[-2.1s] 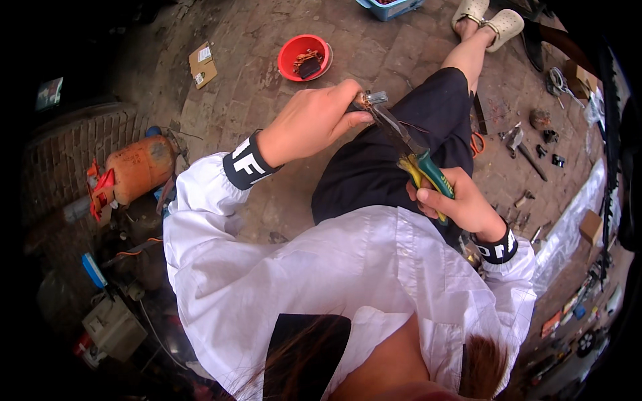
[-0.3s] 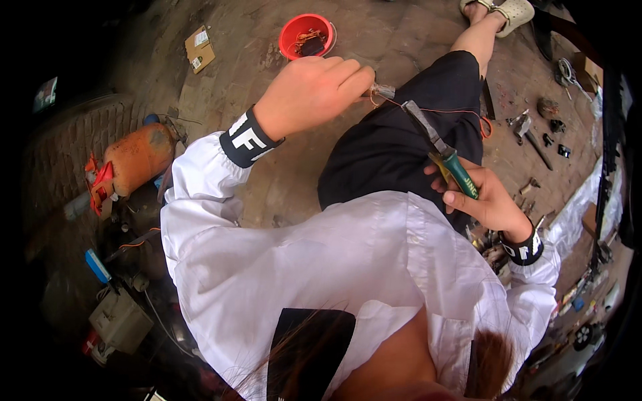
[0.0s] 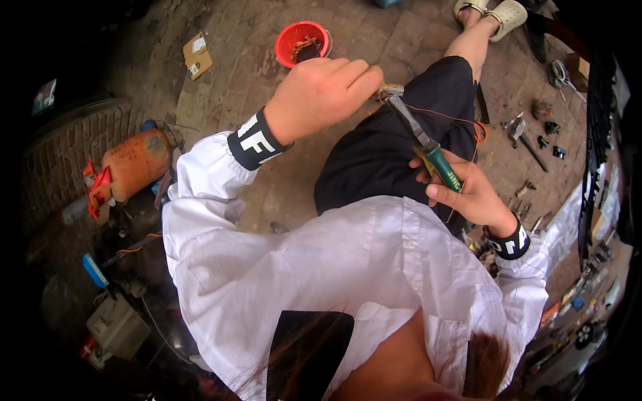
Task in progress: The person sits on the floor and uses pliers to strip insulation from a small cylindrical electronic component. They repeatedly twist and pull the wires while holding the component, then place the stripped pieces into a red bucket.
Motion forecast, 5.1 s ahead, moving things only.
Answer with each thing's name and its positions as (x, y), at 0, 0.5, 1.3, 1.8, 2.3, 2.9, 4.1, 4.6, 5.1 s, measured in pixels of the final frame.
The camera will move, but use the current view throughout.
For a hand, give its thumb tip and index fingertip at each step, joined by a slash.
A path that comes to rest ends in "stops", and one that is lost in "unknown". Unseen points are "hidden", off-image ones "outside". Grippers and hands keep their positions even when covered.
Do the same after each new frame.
green and yellow pliers: (427, 147) (425, 139) (381, 75) (321, 56) (325, 60) (349, 68) (351, 68) (349, 65) (356, 69)
small cylindrical coil component: (387, 91) (386, 83) (352, 76) (333, 75) (344, 85) (354, 99) (362, 98) (359, 96) (362, 100)
thin copper wire: (439, 114) (438, 100) (418, 75) (409, 65) (401, 85) (389, 115) hidden hidden hidden
left hand: (364, 92)/(371, 77) (362, 84)/(368, 72) (345, 70)/(365, 75) (345, 81)/(334, 70) (341, 92)/(338, 70) (355, 108)/(356, 83) (359, 108)/(359, 83) (357, 107)/(357, 82) (362, 112)/(362, 86)
right hand: (427, 189)/(433, 197) (423, 181)/(425, 186) (376, 110)/(388, 102) (361, 116)/(360, 97) (363, 86)/(358, 71) (373, 93)/(368, 89) (378, 107)/(381, 86) (375, 103)/(379, 83) (380, 109)/(385, 87)

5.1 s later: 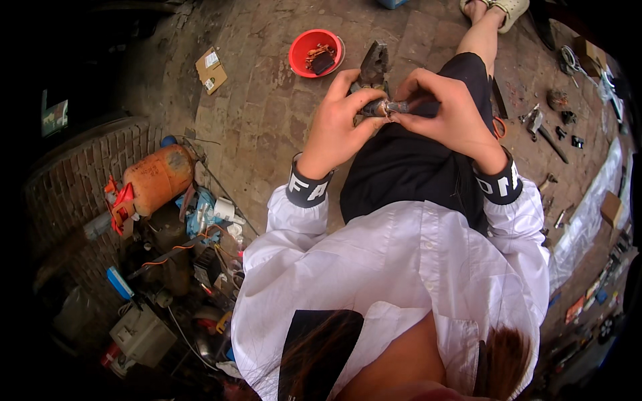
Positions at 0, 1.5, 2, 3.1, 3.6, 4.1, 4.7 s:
green and yellow pliers: (372, 76) (379, 77) (326, 73) (321, 71) (357, 84) (458, 88) (560, 145)
small cylindrical coil component: (381, 107) (389, 108) (333, 86) (328, 84) (358, 77) (468, 114) (527, 163)
left hand: (382, 119)/(380, 93) (388, 121)/(386, 94) (342, 93)/(331, 76) (340, 90)/(330, 75) (368, 86)/(361, 75) (456, 129)/(461, 92) (374, 110)/(367, 109)
right hand: (399, 115)/(403, 93) (415, 119)/(420, 103) (470, 115)/(475, 107) (484, 94)/(476, 92) (409, 93)/(399, 81) (479, 92)/(456, 91) (571, 146)/(551, 135)

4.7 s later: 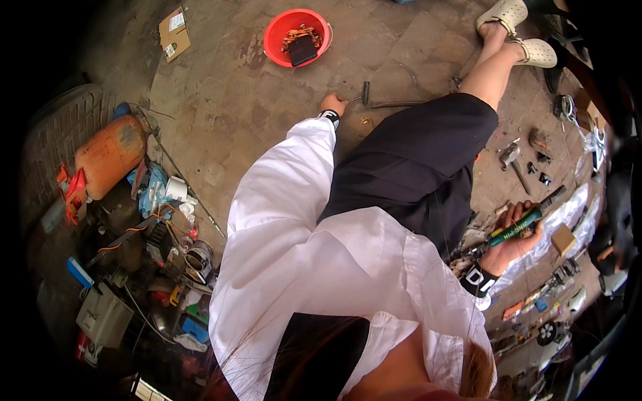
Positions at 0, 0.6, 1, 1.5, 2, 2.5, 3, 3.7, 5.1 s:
green and yellow pliers: (532, 215) (519, 237) (510, 216) (476, 161) (440, 175) (444, 184) (450, 185) (454, 179) (433, 114)
small cylindrical coil component: (495, 223) (514, 251) (502, 233) (487, 176) (479, 179) (471, 181) (463, 184) (465, 177) (436, 103)
thin copper wire: hidden hidden hidden hidden (492, 172) (491, 186) (494, 192) (496, 190) hidden
left hand: (346, 102)/(339, 99) (339, 92)/(333, 90) (346, 79)/(340, 82) (459, 176)/(462, 169) (435, 180)/(440, 176) (444, 174)/(448, 174) (456, 170)/(458, 170) (456, 176)/(456, 172) (436, 104)/(438, 93)
right hand: (541, 219)/(527, 203) (525, 244)/(516, 231) (516, 225)/(507, 211) (480, 169)/(472, 169) (454, 183)/(442, 182) (461, 186)/(445, 196) (472, 198)/(466, 201) (466, 192)/(466, 193) (488, 137)/(485, 138)

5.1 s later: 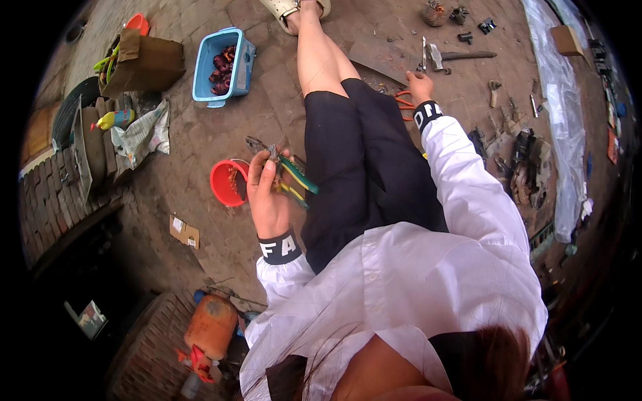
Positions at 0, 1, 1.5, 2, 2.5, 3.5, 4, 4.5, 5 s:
green and yellow pliers: (280, 166) (309, 182) (314, 188) (328, 211) (327, 221) (348, 224) (348, 238) (351, 229) (346, 222)
small cylindrical coil component: (273, 160) (339, 199) (272, 207) (252, 210) (259, 216) (283, 215) (280, 239) (280, 228) (270, 217)
thin copper wire: hidden (370, 168) (313, 183) (263, 198) (282, 175) (317, 192) (309, 195) (300, 199) (290, 178)
left hand: (269, 164)/(268, 152) (349, 211)/(322, 187) (271, 220)/(272, 197) (242, 223)/(252, 202) (269, 220)/(248, 206) (288, 222)/(270, 212) (290, 243)/(268, 238) (289, 233)/(267, 227) (279, 222)/(256, 214)
right hand: (406, 72)/(407, 75) (337, 224)/(329, 211) (348, 235)/(335, 223) (357, 252)/(346, 245) (357, 259)/(348, 253) (371, 253)/(364, 248) (375, 269)/(368, 263) (375, 268)/(370, 260) (366, 255)/(362, 249)

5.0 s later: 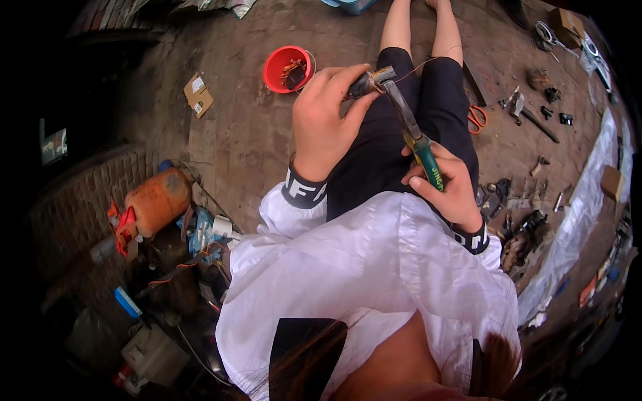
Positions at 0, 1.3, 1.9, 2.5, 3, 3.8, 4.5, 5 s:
green and yellow pliers: (417, 142) (313, 104) (329, 129) (350, 137) (364, 103) (327, 108) (339, 89) (337, 94)
small cylindrical coil component: (370, 81) (289, 67) (269, 101) (243, 92) (265, 64) (286, 61) (307, 59) (303, 56)
thin copper wire: (421, 64) (367, 69) (359, 93) (286, 102) (349, 69) hidden hidden hidden
left hand: (370, 93)/(364, 66) (283, 69)/(281, 69) (273, 89)/(266, 89) (245, 73)/(235, 81) (258, 47)/(243, 61) unknown
right hand: (413, 185)/(411, 178) (308, 131)/(311, 148) (343, 152)/(346, 163) (367, 175)/(375, 189) (367, 156)/(366, 164) (343, 137)/(320, 146) (351, 114)/(333, 130) (346, 127)/(344, 140)

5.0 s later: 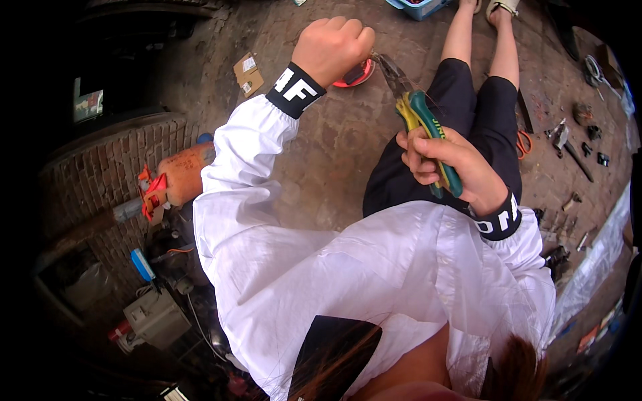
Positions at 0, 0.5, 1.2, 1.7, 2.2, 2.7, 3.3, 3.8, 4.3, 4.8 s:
green and yellow pliers: (411, 103) (410, 107) (410, 112) (401, 107) (423, 148) (431, 153) (445, 161) (559, 206) (545, 152) (532, 188)
small cylindrical coil component: (374, 56) (370, 58) (368, 64) (370, 50) (352, 78) (331, 66) (314, 56) (188, 109) (327, 68) (488, 80)
thin copper wire: hidden hidden hidden (421, 100) (395, 108) (383, 97) (390, 103) (467, 147) (478, 108) (489, 38)
left hand: (359, 41)/(350, 45) (359, 44)/(357, 43) (361, 51)/(353, 51) (358, 51)/(355, 46) (352, 61)/(344, 58) (334, 48)/(324, 46) (316, 35)/(300, 42) (194, 94)/(190, 97) (343, 66)/(325, 75) (512, 104)/(513, 88)
right hand: (416, 137)/(411, 149) (419, 153)/(411, 160) (420, 158)/(403, 163) (403, 158)/(393, 164) (432, 207)/(425, 211) (443, 215)/(433, 218) (457, 229)/(448, 229) (537, 270)/(525, 267) (530, 201)/(522, 195) (519, 215)/(515, 207)

